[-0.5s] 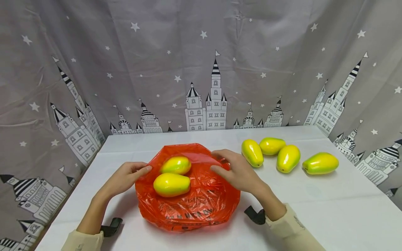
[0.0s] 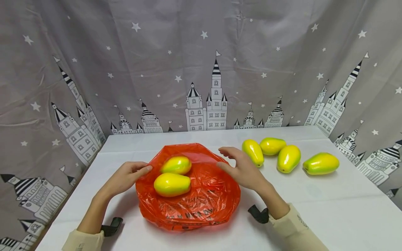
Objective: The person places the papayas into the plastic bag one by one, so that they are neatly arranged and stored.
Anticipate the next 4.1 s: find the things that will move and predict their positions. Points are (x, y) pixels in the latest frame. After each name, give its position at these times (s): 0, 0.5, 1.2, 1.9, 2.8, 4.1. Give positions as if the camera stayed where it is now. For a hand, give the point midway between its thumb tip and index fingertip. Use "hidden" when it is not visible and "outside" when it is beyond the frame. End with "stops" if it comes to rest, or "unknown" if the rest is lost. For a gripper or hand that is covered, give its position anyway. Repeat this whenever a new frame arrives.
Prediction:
right hand: (210, 157) (220, 152) (226, 148) (230, 145) (232, 147) (235, 149)

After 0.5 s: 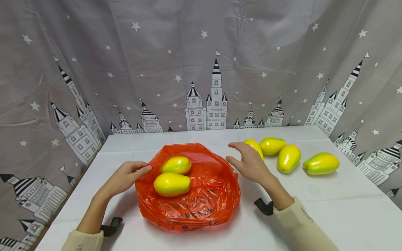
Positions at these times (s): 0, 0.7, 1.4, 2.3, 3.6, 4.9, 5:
yellow-green papaya: (254, 149) (254, 149) (254, 149) (248, 150) stops
right hand: (220, 151) (226, 148) (230, 145) (232, 147) (235, 149) stops

